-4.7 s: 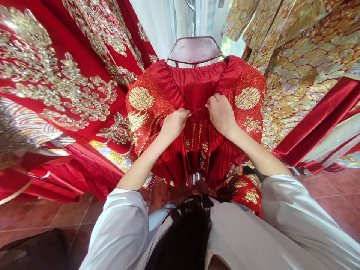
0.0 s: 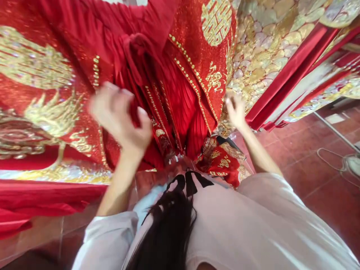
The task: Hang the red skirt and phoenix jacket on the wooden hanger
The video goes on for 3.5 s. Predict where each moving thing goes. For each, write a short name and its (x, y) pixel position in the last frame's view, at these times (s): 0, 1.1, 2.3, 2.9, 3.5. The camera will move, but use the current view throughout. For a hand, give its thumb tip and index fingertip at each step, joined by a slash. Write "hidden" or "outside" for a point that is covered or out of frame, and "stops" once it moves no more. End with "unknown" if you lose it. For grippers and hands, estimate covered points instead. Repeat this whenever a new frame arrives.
red jacket with gold phoenix embroidery: (224, 163) (224, 157) (116, 236) hidden (47, 172)
left hand: (163, 123)/(161, 111) (205, 164)/(199, 164) (103, 182)/(98, 171) outside/(19, 207) outside
right hand: (225, 101)/(222, 95) (212, 140)/(204, 141) (150, 208)/(168, 190) outside/(1, 66) outside/(50, 62)

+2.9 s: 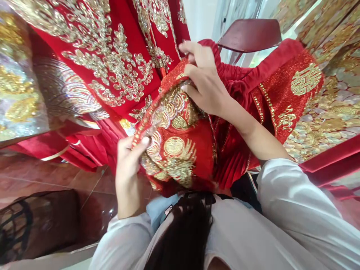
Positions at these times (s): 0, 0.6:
red jacket with gold phoenix embroidery: (177, 143) (183, 135)
left hand: (149, 138)/(145, 149) (172, 67)/(165, 85)
right hand: (180, 85)/(186, 87) (189, 82)/(202, 89)

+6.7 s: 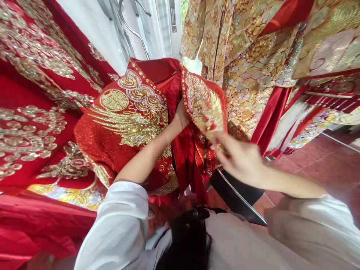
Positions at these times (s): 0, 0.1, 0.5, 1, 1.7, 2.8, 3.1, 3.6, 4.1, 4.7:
red jacket with gold phoenix embroidery: (155, 124) (153, 124) (154, 131) (162, 126) (166, 130) (162, 126) (164, 125) (166, 119) (168, 123) (168, 124)
right hand: (223, 152)/(209, 135) (208, 169)/(192, 148) (203, 122)/(195, 112) (171, 56)/(188, 68) (207, 94)/(211, 90) (192, 84)/(198, 86) (198, 97)/(204, 88) (192, 157)/(188, 151) (178, 164)/(177, 159) (200, 179)/(203, 175)

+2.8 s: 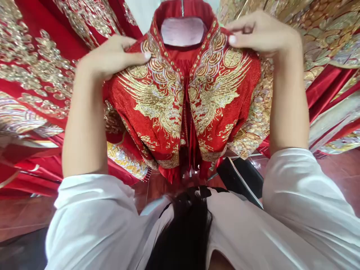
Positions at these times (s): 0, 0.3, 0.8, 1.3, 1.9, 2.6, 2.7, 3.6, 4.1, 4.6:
red jacket with gold phoenix embroidery: (186, 97) (187, 97) (187, 95) (189, 100) (187, 103) (184, 107) (185, 107) (186, 109) (190, 108) (190, 105)
left hand: (149, 61)/(145, 65) (151, 72)/(131, 58) (174, 143)/(171, 134) (186, 150)/(185, 145) (174, 164)/(172, 165) (191, 159)/(188, 156) (191, 159)/(188, 156) (190, 159)/(184, 154) stops
right hand: (228, 49)/(233, 55) (230, 69)/(239, 59) (206, 137)/(203, 131) (192, 141)/(192, 137) (210, 161)/(213, 159) (196, 163)/(199, 156) (196, 162)/(199, 156) (195, 160)/(199, 154) (192, 161)/(196, 157) (191, 157)/(194, 154)

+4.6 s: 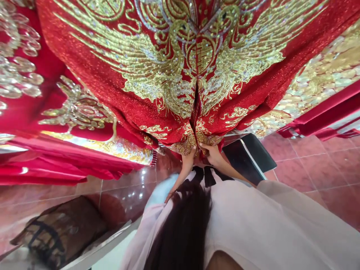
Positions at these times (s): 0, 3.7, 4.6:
left hand: (195, 146)/(190, 141) (194, 137)/(190, 129) outside

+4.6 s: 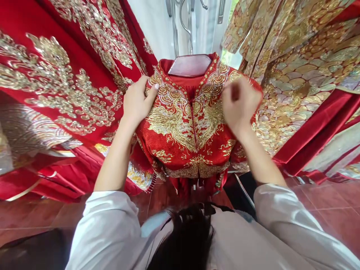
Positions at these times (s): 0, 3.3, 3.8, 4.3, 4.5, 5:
red pleated skirt with gold embroidery: (191, 186) (187, 120) (191, 119) (189, 122) (189, 125) (192, 125)
red jacket with gold phoenix embroidery: (192, 124) hidden hidden hidden (252, 196) (234, 184)
left hand: (158, 85)/(151, 84) (152, 137)/(145, 133) (161, 140)/(146, 134) (192, 131)/(187, 127) (188, 142)/(187, 145) (201, 129)/(200, 126)

